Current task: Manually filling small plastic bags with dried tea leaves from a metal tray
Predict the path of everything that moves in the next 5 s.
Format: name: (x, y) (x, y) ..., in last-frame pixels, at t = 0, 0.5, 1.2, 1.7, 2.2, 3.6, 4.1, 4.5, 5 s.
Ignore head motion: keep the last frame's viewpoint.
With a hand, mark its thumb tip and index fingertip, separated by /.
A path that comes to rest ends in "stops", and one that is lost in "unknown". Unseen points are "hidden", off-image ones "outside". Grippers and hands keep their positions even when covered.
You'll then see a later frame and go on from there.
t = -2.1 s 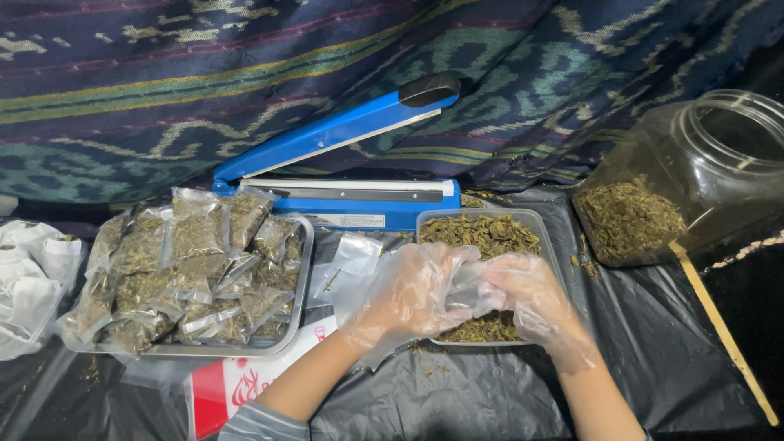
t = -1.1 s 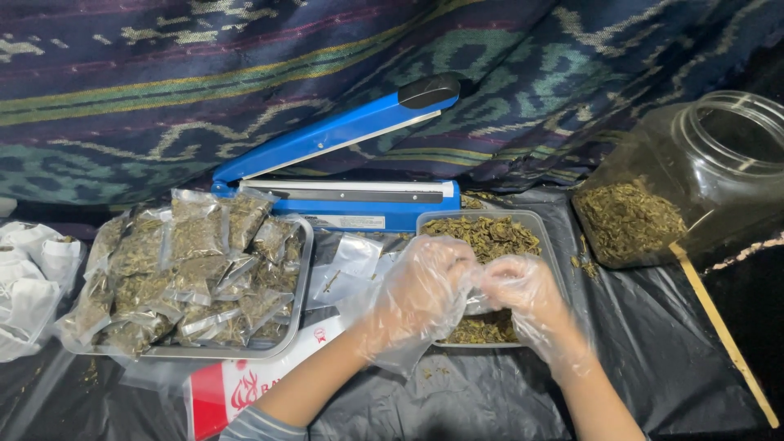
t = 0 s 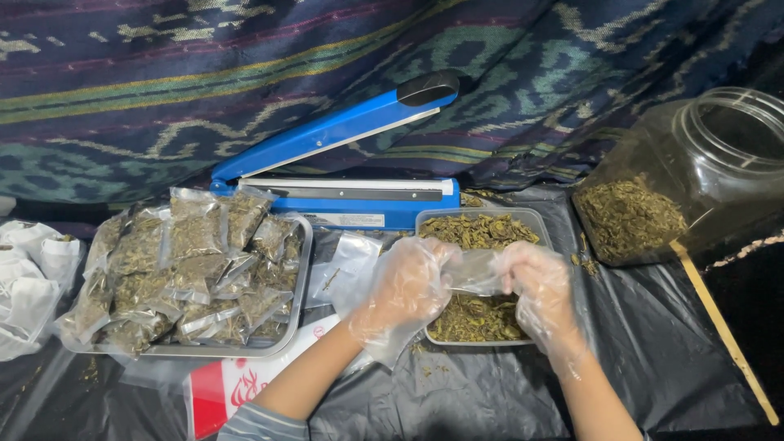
small clear plastic bag: (472, 271) (463, 264) (465, 264) (467, 268) (463, 265) (431, 256) (453, 257) (461, 262) (464, 262)
left hand: (450, 275)/(455, 271) (453, 271)/(444, 251) (460, 278)/(452, 264) (456, 278)/(449, 266) (458, 279)/(443, 266) (451, 284)/(439, 277) (466, 278)/(453, 248) (460, 279)/(452, 258) (462, 280)/(450, 258)
right hand: (511, 260)/(499, 273) (446, 312)/(458, 309) (453, 318)/(447, 313) (507, 259)/(519, 244) (487, 263)/(499, 244) (456, 322)/(455, 310) (463, 334)/(465, 332) (482, 278)/(484, 270) (484, 263)/(495, 243)

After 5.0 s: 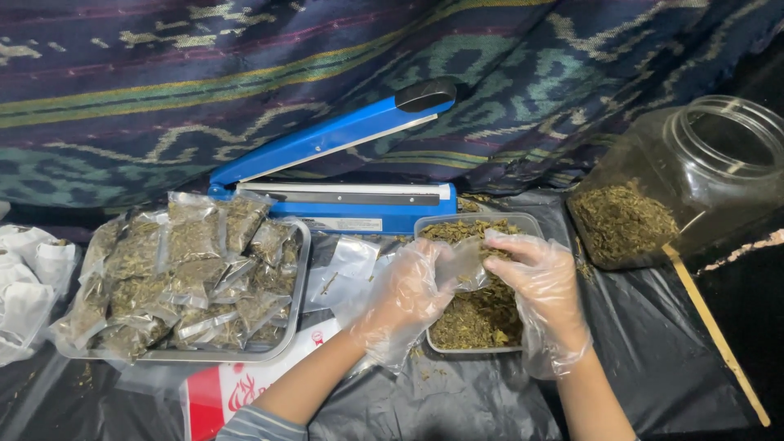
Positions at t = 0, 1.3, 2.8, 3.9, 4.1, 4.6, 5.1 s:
small clear plastic bag: (461, 265) (447, 259) (459, 267) (461, 266) (453, 262) (469, 227) (465, 240)
left hand: (458, 282)/(447, 260) (467, 280)/(446, 259) (454, 285)/(447, 264) (454, 278)/(445, 267) (454, 280)/(448, 258) (454, 273)/(425, 219) (451, 293)/(444, 259)
right hand: (480, 266)/(491, 246) (462, 324)/(469, 313) (479, 263)/(493, 245) (494, 267)/(487, 268) (468, 277)/(466, 275) (528, 213)/(516, 211) (499, 217)/(486, 219)

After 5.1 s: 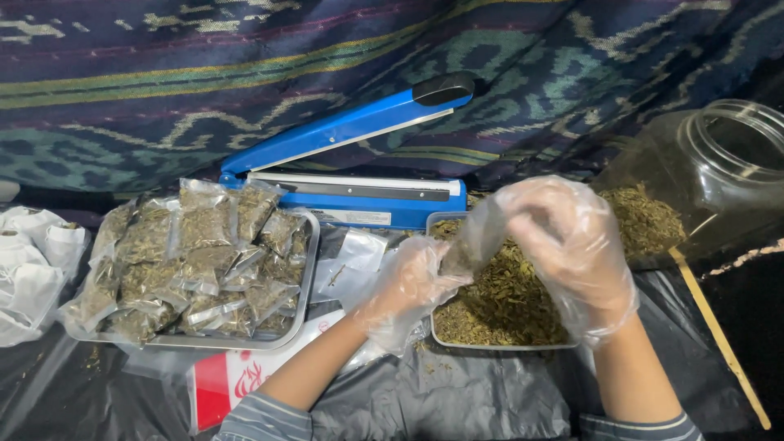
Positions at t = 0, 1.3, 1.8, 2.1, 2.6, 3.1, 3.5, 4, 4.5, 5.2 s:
small clear plastic bag: (478, 235) (478, 254) (476, 236) (483, 247) (482, 228) (464, 250) (455, 226) (460, 239) stops
left hand: (459, 289)/(453, 254) (467, 277)/(457, 281) (459, 277)/(442, 214) (493, 287)/(436, 216) (449, 259)/(447, 232) (414, 258)/(417, 259) (423, 250)/(430, 245) (419, 245)/(429, 237) (431, 247)/(434, 230) (428, 255)/(431, 236)
right hand: (516, 212)/(504, 214) (475, 210)/(495, 215) (515, 201)/(526, 209) (495, 214)/(509, 231) (526, 217)/(537, 222) (508, 265)/(506, 260) (487, 296)/(477, 295) (471, 320)/(455, 324) (527, 259)/(533, 238) (506, 243)/(520, 220)

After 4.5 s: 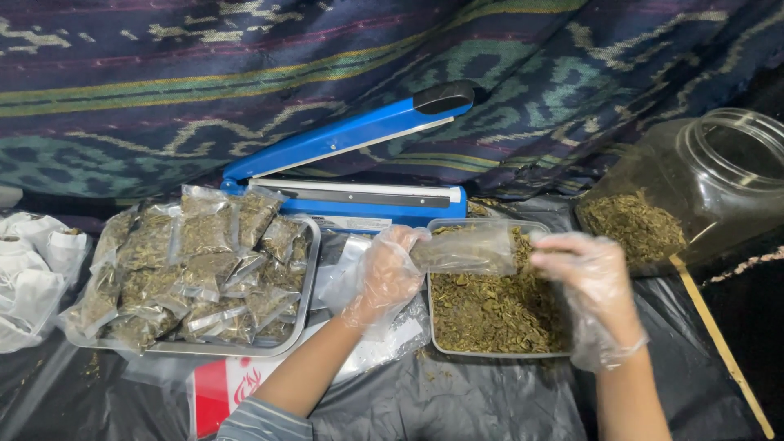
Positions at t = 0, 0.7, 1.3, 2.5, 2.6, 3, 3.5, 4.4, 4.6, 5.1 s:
small clear plastic bag: (463, 251) (464, 249) (465, 249) (463, 250) (464, 251) (462, 250) (462, 251) (408, 214) (405, 215) (429, 236)
left hand: (434, 254)/(437, 237) (430, 262)/(433, 243) (427, 269)/(431, 250) (430, 264)/(433, 247) (431, 264)/(433, 248) (430, 263)/(431, 248) (428, 264)/(429, 247) (436, 252)/(419, 242) (427, 251)/(409, 240) (450, 259)/(409, 237)
right hand: (530, 267)/(535, 246) (509, 251)/(523, 228) (534, 253)/(520, 223) (510, 255)/(518, 246) (509, 251)/(513, 249) (511, 246)/(518, 233) (519, 257)/(529, 243) (490, 267)/(485, 259) (468, 317)/(464, 306) (429, 244)/(420, 225)

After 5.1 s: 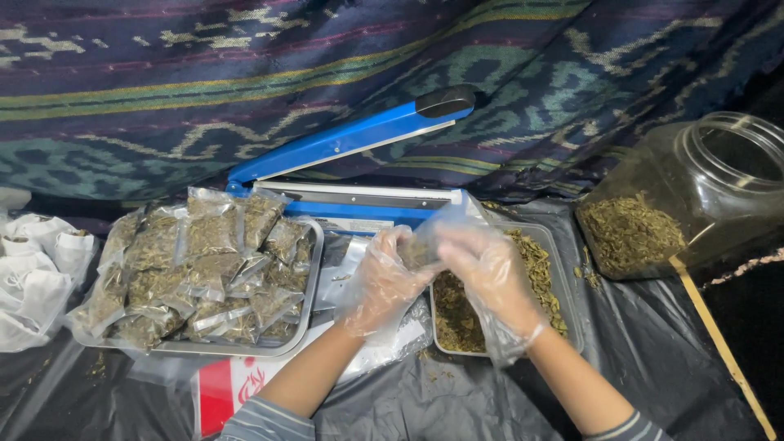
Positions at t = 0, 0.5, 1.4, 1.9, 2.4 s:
small clear plastic bag: (429, 238) (400, 231) (413, 207) (402, 197) (405, 207)
left hand: (450, 261)/(410, 239) (439, 256)/(405, 231) (415, 238)/(404, 244) (411, 234)/(404, 230) (409, 234)/(398, 228)
right hand: (429, 245)/(420, 227) (405, 232)/(405, 232) (411, 196)/(413, 198) (394, 174)/(405, 174) (415, 159)/(436, 172)

